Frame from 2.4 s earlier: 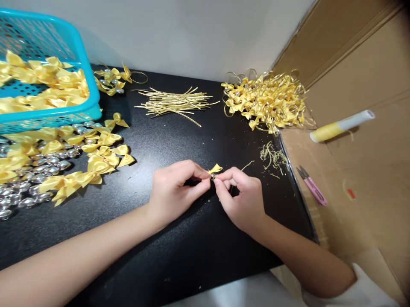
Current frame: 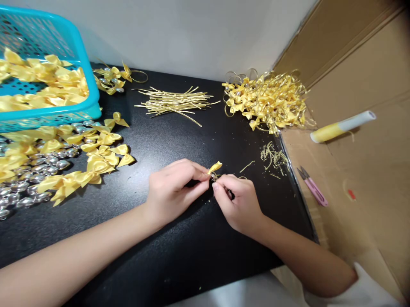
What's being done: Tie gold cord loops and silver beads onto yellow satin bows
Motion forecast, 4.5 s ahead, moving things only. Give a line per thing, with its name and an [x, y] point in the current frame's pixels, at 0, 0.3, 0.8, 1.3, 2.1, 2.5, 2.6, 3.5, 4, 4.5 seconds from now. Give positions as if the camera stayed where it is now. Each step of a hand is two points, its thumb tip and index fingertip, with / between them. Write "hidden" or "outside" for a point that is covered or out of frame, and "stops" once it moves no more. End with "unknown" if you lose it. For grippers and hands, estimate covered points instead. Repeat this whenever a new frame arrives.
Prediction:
long thin yellow thread: hidden hidden hidden [222, 177] [218, 182] stops
left hand: [210, 180]/[207, 185] [213, 183]/[210, 189] [210, 179]/[207, 184] [209, 175]/[207, 175] [210, 177]/[210, 178] [210, 177]/[210, 178] [210, 177]/[210, 178] [210, 178]/[211, 182] [209, 178]/[209, 183] [211, 181]/[209, 187]
right hand: [216, 184]/[223, 202] [217, 180]/[217, 195] [217, 181]/[220, 197] [226, 184]/[230, 200] [221, 189]/[228, 203] [222, 188]/[227, 202] [222, 187]/[227, 202] [222, 189]/[226, 203] [222, 191]/[226, 205] [221, 191]/[223, 205]

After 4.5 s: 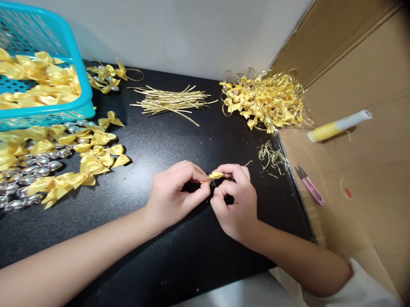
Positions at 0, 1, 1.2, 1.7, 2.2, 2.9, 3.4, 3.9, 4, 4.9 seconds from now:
yellow satin bow with silver bead: [215, 176] [216, 178] [217, 180] [214, 175] [213, 173] [211, 171] [214, 177] [212, 177] [212, 178] [215, 184]
long thin yellow thread: [214, 183] [215, 185] [229, 180] [232, 181] [247, 167] [262, 152] [267, 155] [260, 151] [260, 151] [256, 154]
left hand: [208, 181]/[206, 188] [209, 184]/[206, 191] [210, 186]/[208, 192] [205, 180]/[206, 184] [209, 185]/[213, 186] [207, 173]/[207, 174] [212, 178]/[209, 182] [210, 178]/[205, 179] [210, 179]/[207, 178] [212, 181]/[213, 186]
right hand: [219, 191]/[221, 206] [218, 190]/[222, 206] [217, 189]/[218, 202] [212, 184]/[214, 176] [216, 177]/[214, 178] [383, 129]/[385, 130] [403, 132]/[401, 136] [344, 132]/[344, 135] [339, 131]/[339, 134] [323, 132]/[326, 134]

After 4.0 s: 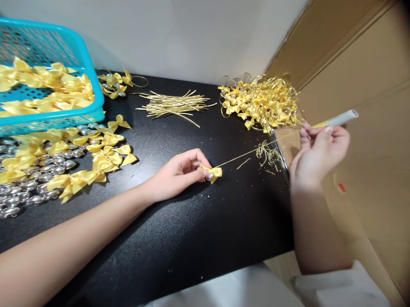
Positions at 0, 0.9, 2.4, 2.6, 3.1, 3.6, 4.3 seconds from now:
yellow satin bow with silver bead: [213, 173] [216, 179] [214, 178] [214, 177] [213, 179] stops
long thin yellow thread: [258, 149] [254, 153] [223, 168] [224, 155] [221, 158] [216, 165] hidden
left hand: [212, 174]/[208, 174] [213, 176]/[214, 181] [212, 180]/[211, 181] [212, 178]/[210, 178] [213, 179]/[209, 177] [213, 179]/[208, 179] [215, 189]/[210, 181]
right hand: [328, 129]/[328, 131] [314, 130]/[316, 131] [226, 171]/[237, 179] [213, 186]/[238, 189] [214, 183]/[242, 183] [216, 177]/[234, 179] [216, 175]/[232, 177]

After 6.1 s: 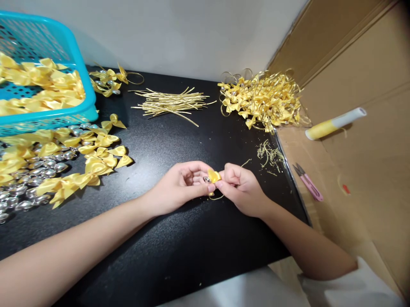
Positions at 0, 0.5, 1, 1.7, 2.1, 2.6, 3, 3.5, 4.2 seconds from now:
long thin yellow thread: [217, 198] [217, 197] [221, 194] [209, 139] [225, 160] [218, 160] [215, 169] [211, 169] [211, 163]
left hand: [217, 190]/[215, 181] [215, 181]/[215, 181] [217, 176]/[212, 183] [182, 193]/[182, 207] [209, 226]/[207, 231] [207, 224]/[208, 229] [215, 233]/[211, 233] [216, 233]/[214, 233] [217, 229]/[215, 233]
right hand: [216, 184]/[238, 186] [216, 183]/[236, 185] [220, 180]/[241, 180] [273, 122]/[274, 141] [231, 62]/[240, 78] [190, 101]/[197, 105] [216, 160]/[212, 144] [208, 143]/[196, 129] [215, 128]/[211, 122]

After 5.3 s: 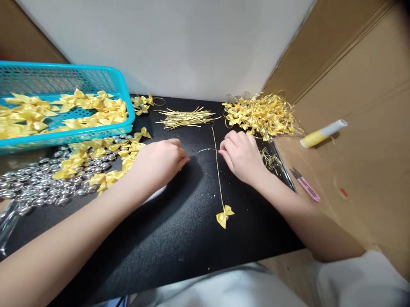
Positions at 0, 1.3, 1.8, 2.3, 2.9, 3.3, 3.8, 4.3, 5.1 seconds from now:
short gold cord: [204, 150] [211, 181] [222, 189] [221, 193] [220, 195] [218, 197] [215, 199] [219, 194] [218, 196]
left hand: [188, 159]/[182, 163] [212, 175]/[206, 171] [203, 173]/[211, 174] [217, 183]/[217, 186] [218, 185]/[218, 186] [216, 185]/[218, 187] [215, 187]/[213, 190] [212, 190]/[213, 193] [213, 190]/[214, 193]
right hand: [220, 150]/[221, 150] [218, 178]/[222, 176] [219, 178]/[224, 174] [217, 182]/[221, 177] [216, 182]/[219, 179] [215, 184]/[218, 180] [212, 186]/[215, 185] [222, 181]/[224, 191] [221, 184]/[228, 188]

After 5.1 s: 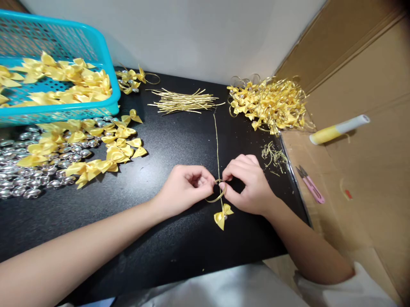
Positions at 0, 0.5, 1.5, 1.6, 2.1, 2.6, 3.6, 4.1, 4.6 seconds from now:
yellow satin bow with silver bead: [223, 216] [223, 216] [223, 216] [223, 216] [223, 210] [219, 182] stops
short gold cord: [216, 192] [218, 193] [221, 190] [231, 184] [228, 217] [226, 190] [221, 195] [220, 190] [220, 195]
left hand: [212, 188]/[213, 191] [212, 191]/[213, 194] [210, 184]/[215, 191] [209, 200]/[214, 197] [220, 210]/[212, 213] [218, 186]/[214, 186] [223, 190]/[212, 198] [220, 186]/[210, 199] [220, 190]/[210, 200]
right hand: [221, 182]/[228, 186] [219, 182]/[222, 192] [223, 177]/[226, 187] [230, 175]/[233, 187] [228, 206]/[235, 216] [225, 180]/[222, 188] [223, 185]/[222, 193] [226, 185]/[222, 190] [223, 186]/[225, 193]

